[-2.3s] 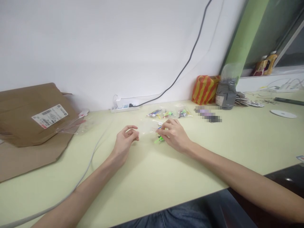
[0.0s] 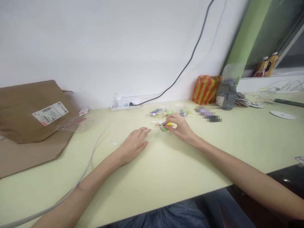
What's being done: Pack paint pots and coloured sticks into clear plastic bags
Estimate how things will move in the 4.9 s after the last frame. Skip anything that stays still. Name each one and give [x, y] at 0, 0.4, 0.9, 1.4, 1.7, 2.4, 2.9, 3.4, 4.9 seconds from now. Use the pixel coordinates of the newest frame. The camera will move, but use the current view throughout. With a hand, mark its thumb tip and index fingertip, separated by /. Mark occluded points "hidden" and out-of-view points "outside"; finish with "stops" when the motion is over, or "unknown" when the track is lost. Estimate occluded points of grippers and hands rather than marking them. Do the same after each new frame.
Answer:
bright green plastic stick: [163, 128] [153, 137] [150, 140] [149, 140] [150, 137] [151, 132] [151, 133] stops
left hand: [147, 142]/[152, 132] [155, 143]/[157, 136] [156, 145]/[157, 142] [151, 143]/[151, 139] [150, 141]/[150, 137] [152, 137]/[152, 135] [150, 135]/[147, 134] [152, 137]/[149, 136] [152, 138]/[150, 137]
right hand: [164, 126]/[163, 127] [156, 136]/[155, 137] [155, 139]/[154, 141] [157, 136]/[152, 133] [156, 138]/[150, 133] [157, 134]/[153, 129] [164, 121]/[167, 139] [159, 130]/[155, 136] [159, 130]/[168, 145]

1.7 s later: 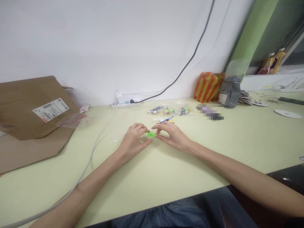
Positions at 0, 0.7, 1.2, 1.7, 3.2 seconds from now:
right hand: [157, 135]/[151, 131] [158, 132]/[154, 127] [166, 118]/[168, 137] [160, 128]/[156, 133] [160, 128]/[169, 143]

